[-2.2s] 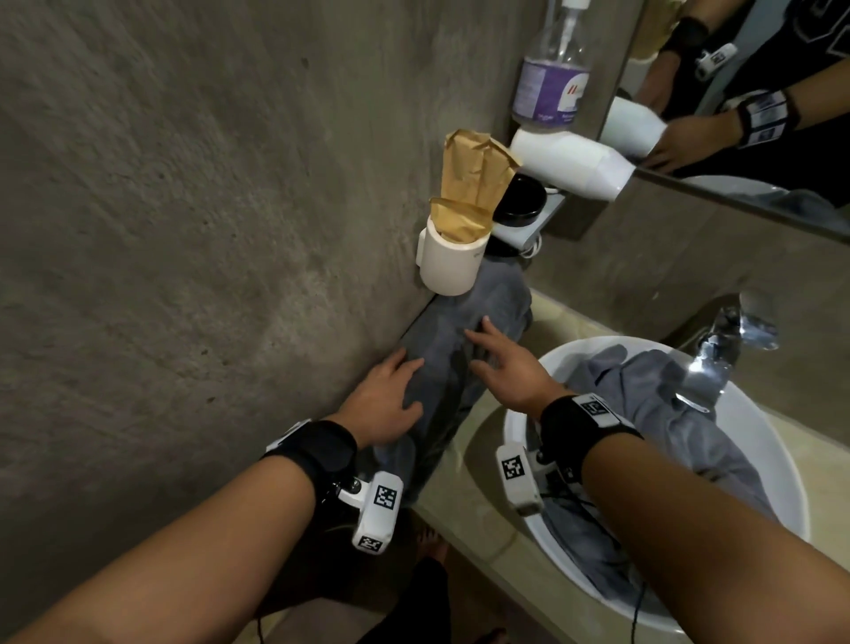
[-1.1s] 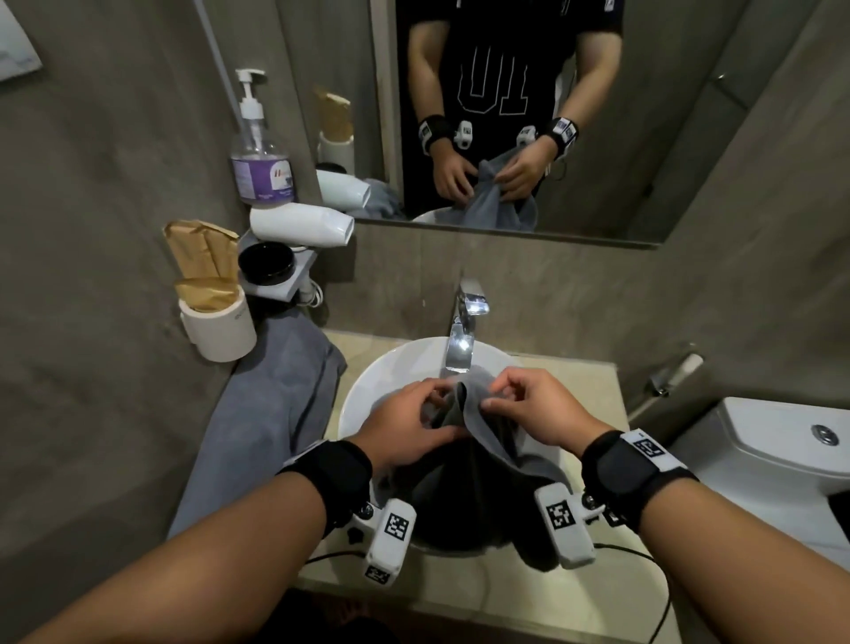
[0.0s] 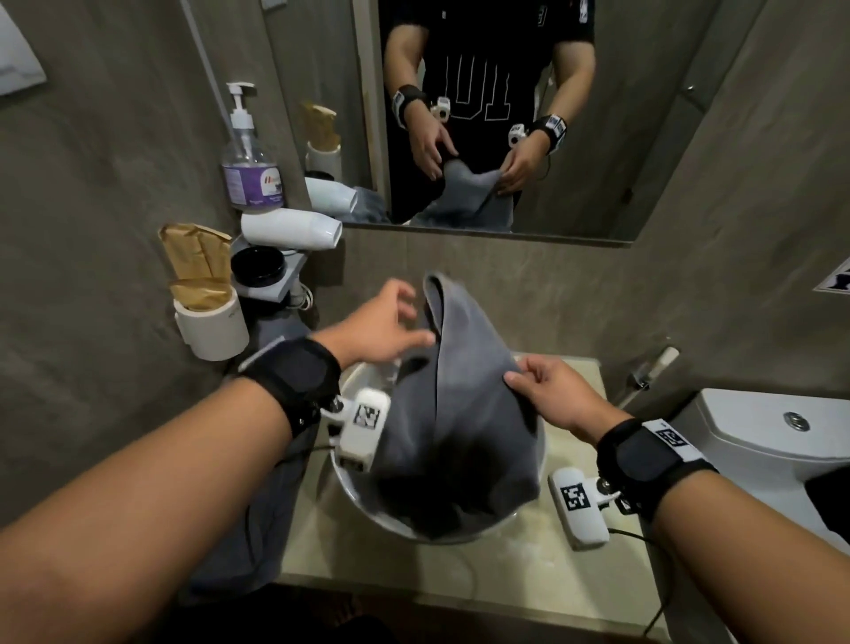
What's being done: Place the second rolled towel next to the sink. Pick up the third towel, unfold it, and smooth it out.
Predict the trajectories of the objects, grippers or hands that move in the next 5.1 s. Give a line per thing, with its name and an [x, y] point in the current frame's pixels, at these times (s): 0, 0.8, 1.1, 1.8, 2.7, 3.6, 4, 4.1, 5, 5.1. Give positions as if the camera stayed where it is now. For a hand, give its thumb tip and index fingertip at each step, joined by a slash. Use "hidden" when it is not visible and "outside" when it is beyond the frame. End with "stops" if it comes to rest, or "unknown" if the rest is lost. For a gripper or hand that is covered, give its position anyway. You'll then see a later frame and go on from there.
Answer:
large gray bath towel: [458, 412] [449, 394] [437, 388] [446, 381] [453, 408] [498, 381] [462, 360] [457, 364] [497, 413] [495, 412]
left hand: [438, 329]/[423, 300] [449, 294]/[454, 309] [442, 299]/[441, 276] [448, 219]/[451, 232] [451, 327]/[450, 337] [464, 380]/[462, 382] [494, 168]/[499, 172] [502, 156]/[504, 158] [471, 443]/[457, 417] [461, 448]/[444, 418]
right hand: [505, 370]/[518, 383] [458, 424]/[477, 361] [496, 353]/[499, 360] [499, 324]/[516, 291] [509, 342]/[487, 303] [599, 228]/[597, 248] [542, 264]/[548, 228] [512, 254]/[520, 245] [577, 292]/[580, 313] [586, 287]/[581, 306]

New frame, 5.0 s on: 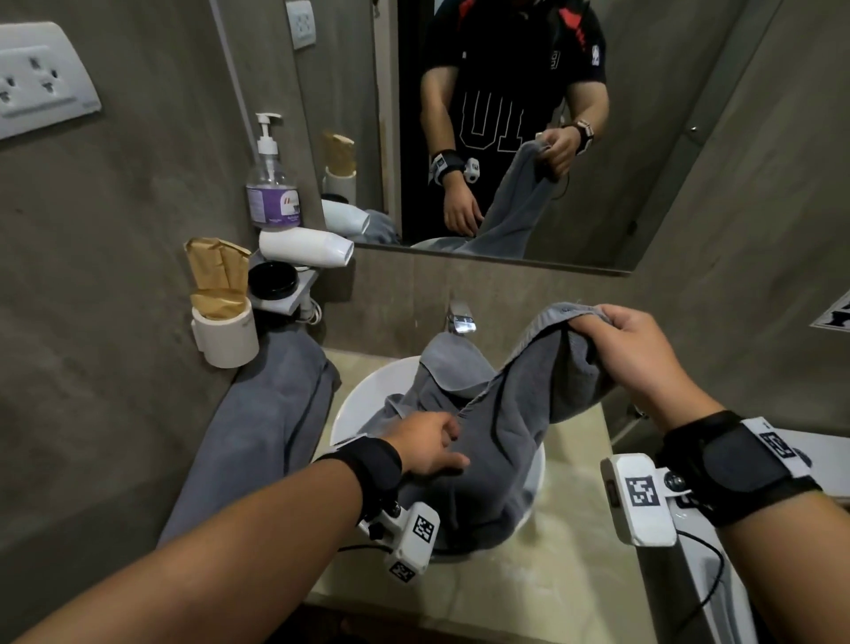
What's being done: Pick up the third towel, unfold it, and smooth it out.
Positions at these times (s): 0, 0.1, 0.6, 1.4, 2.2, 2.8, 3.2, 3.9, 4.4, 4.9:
large gray bath towel: [494, 432] [492, 431] [492, 440] [466, 416] [494, 279] outside outside outside outside [505, 380]
left hand: [468, 461]/[456, 435] [458, 465]/[443, 436] [446, 420]/[440, 422] [427, 357]/[421, 357] outside unknown
right hand: [572, 317]/[576, 337] [581, 312]/[577, 330] [570, 331]/[601, 302] [513, 300]/[525, 318] outside/[729, 9] unknown

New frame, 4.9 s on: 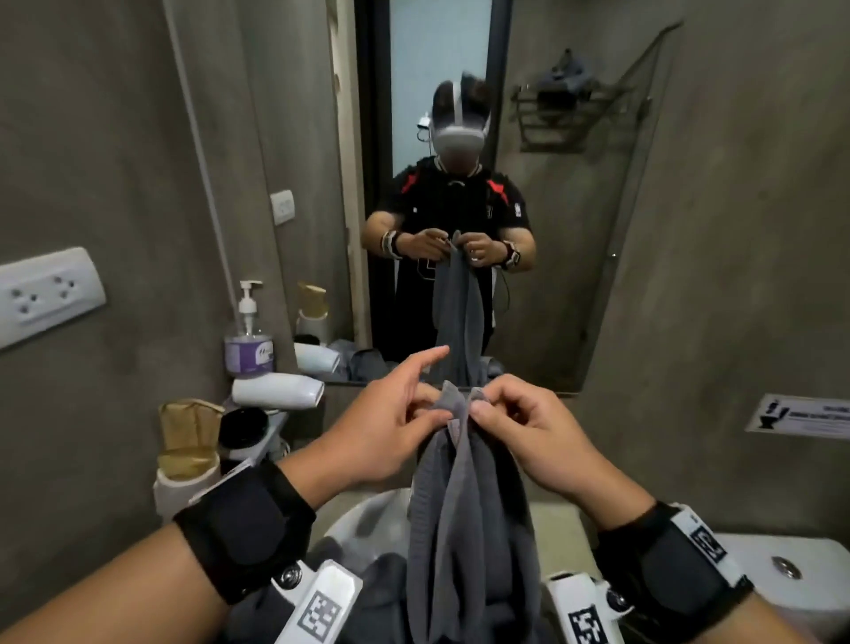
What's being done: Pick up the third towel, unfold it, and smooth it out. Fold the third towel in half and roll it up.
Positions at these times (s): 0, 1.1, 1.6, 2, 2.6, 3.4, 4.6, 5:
large gray bath towel: [465, 538] [449, 518] [433, 398] [442, 232] [474, 24] outside [440, 564] [435, 563]
left hand: [449, 414]/[451, 347] [417, 533]/[417, 513] [285, 206]/[300, 219] outside outside unknown
right hand: [471, 406]/[481, 421] [471, 301]/[480, 316] [586, 210]/[584, 220] outside outside unknown

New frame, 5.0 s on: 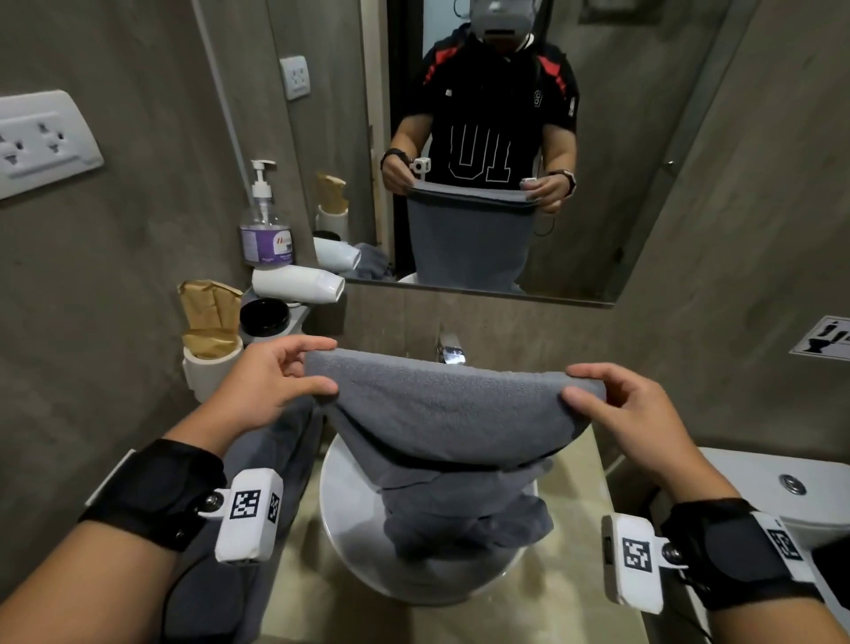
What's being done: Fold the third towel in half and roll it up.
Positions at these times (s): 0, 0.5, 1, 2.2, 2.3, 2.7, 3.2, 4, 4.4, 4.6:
large gray bath towel: [452, 445] [455, 442] [459, 434] [451, 426] [455, 433] [458, 442] [464, 426] [466, 434] stops
left hand: [334, 385]/[336, 347] [318, 358]/[328, 355] [323, 326]/[333, 326] [299, 307]/[317, 306] [308, 314]/[323, 314] [330, 382]/[334, 331] [321, 338]/[337, 314] [347, 397]/[344, 313] [331, 375]/[345, 325] [331, 365]/[345, 331]
right hand: [566, 393]/[565, 375] [576, 390]/[566, 392] [595, 354]/[576, 363] [614, 337]/[601, 341] [614, 341]/[598, 351] [583, 403]/[574, 354] [613, 364]/[601, 342] [583, 411]/[606, 351] [586, 400]/[589, 347] [587, 383]/[588, 354]

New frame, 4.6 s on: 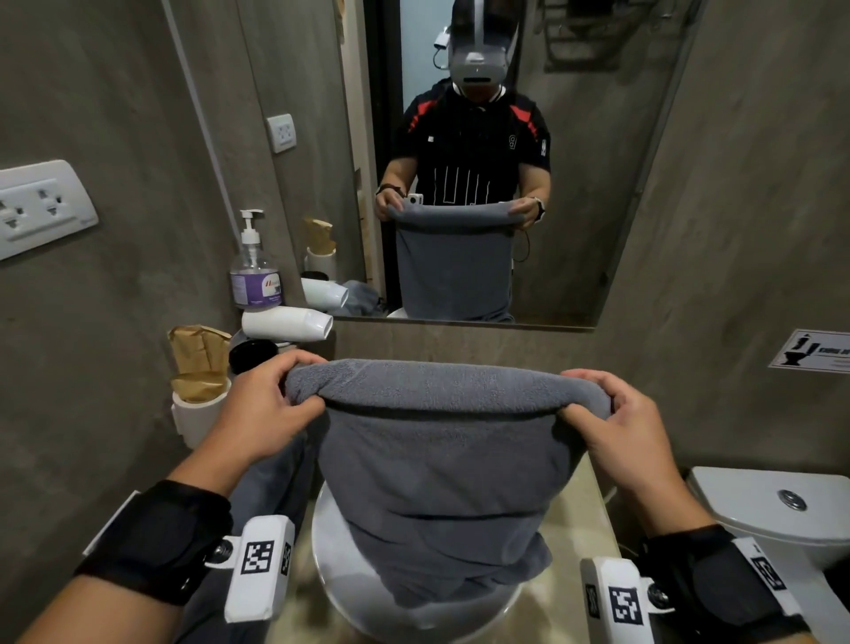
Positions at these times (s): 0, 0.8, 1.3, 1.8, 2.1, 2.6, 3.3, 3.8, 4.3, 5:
large gray bath towel: [445, 465] [451, 454] [449, 469] [445, 459] [445, 454] [447, 457] [442, 450] [445, 443] [438, 422] [431, 450]
left hand: [317, 403]/[329, 368] [299, 338]/[309, 306] [325, 439]/[325, 355] [308, 392]/[307, 354] [307, 376]/[316, 356] [287, 342]/[302, 319] [310, 404]/[313, 350] [297, 357]/[309, 337] [265, 280]/[278, 258] [296, 401]/[294, 335]
right hand: [565, 407]/[563, 378] [609, 361]/[596, 344] [573, 441]/[571, 370] [581, 403]/[583, 375] [588, 390]/[586, 373] [610, 367]/[587, 360] [572, 408]/[568, 356] [584, 371]/[599, 328] [603, 301]/[585, 286] [558, 413]/[554, 347]

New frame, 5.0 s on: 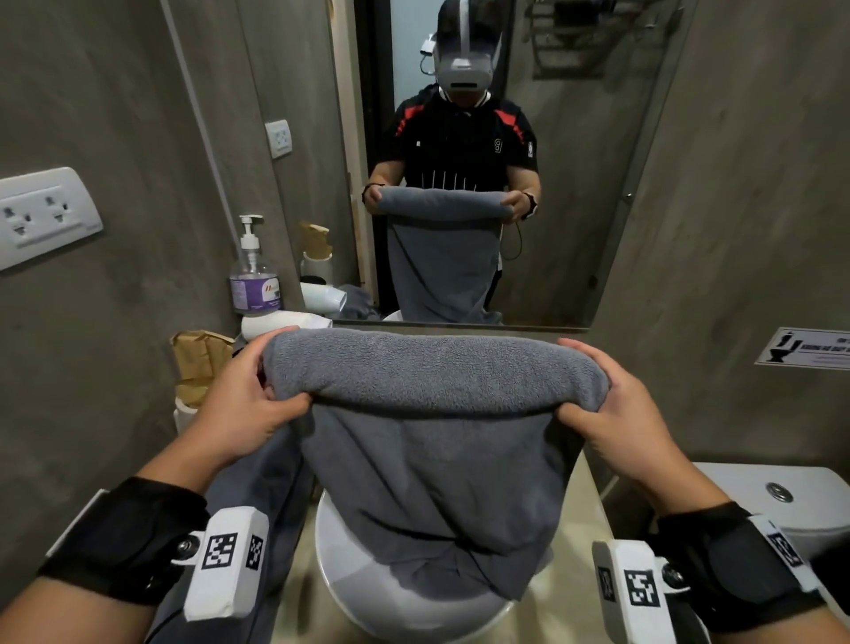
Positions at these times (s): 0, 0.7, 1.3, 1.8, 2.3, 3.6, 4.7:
large gray bath towel: [438, 449] [441, 422] [445, 267] [432, 380] [428, 431] stops
left hand: [303, 404]/[300, 338] [282, 311]/[296, 301] [288, 20]/[288, 36] [304, 302]/[281, 237] [306, 335]/[292, 317] [337, 383]/[292, 324] [313, 393]/[287, 326]
right hand: [561, 411]/[556, 347] [582, 336]/[601, 295] [641, 67]/[637, 30] [583, 318]/[588, 225] [574, 356]/[572, 338] [567, 376]/[554, 373] [552, 408]/[544, 334]

